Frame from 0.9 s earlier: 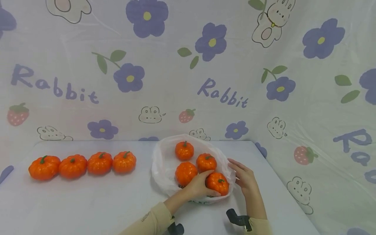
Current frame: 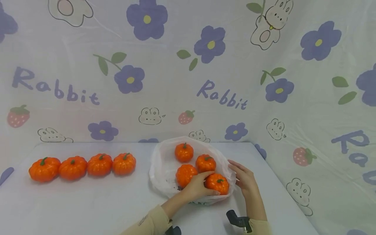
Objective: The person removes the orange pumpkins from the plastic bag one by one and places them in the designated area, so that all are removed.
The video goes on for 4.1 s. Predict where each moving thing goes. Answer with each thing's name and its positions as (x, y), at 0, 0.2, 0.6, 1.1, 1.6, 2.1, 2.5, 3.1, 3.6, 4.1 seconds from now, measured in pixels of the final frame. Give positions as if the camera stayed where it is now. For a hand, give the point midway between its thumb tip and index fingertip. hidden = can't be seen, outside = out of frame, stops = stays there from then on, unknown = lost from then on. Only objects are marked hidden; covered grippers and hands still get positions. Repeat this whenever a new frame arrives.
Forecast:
orange pumpkin: (217, 185) (215, 184) (210, 182) (204, 178) (191, 170) (176, 167) (160, 165) (132, 164) (109, 167) (85, 174)
left hand: (217, 176) (216, 175) (212, 174) (206, 169) (193, 163) (179, 161) (166, 159) (140, 158) (119, 160) (95, 166)

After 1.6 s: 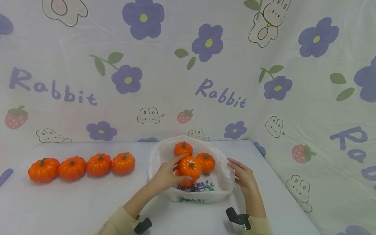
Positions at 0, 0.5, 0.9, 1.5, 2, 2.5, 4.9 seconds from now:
orange pumpkin: (190, 168) (175, 166) (159, 164) (131, 163) (108, 167) (84, 174) hidden
left hand: (192, 162) (178, 160) (165, 157) (139, 157) (118, 160) (94, 166) unknown

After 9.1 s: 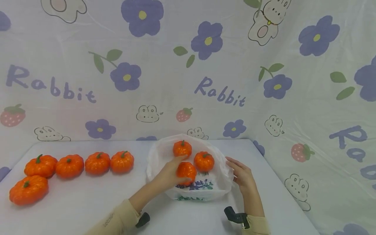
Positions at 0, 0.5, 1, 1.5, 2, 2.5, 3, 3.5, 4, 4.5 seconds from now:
orange pumpkin: (186, 174) (187, 173) (184, 172) (177, 169) (177, 170) (180, 172) (186, 176) (184, 183) (185, 185) (184, 187)
left hand: (192, 162) (197, 164) (193, 163) (183, 163) (181, 162) (181, 163) (188, 164) (188, 169) (190, 175) (190, 178)

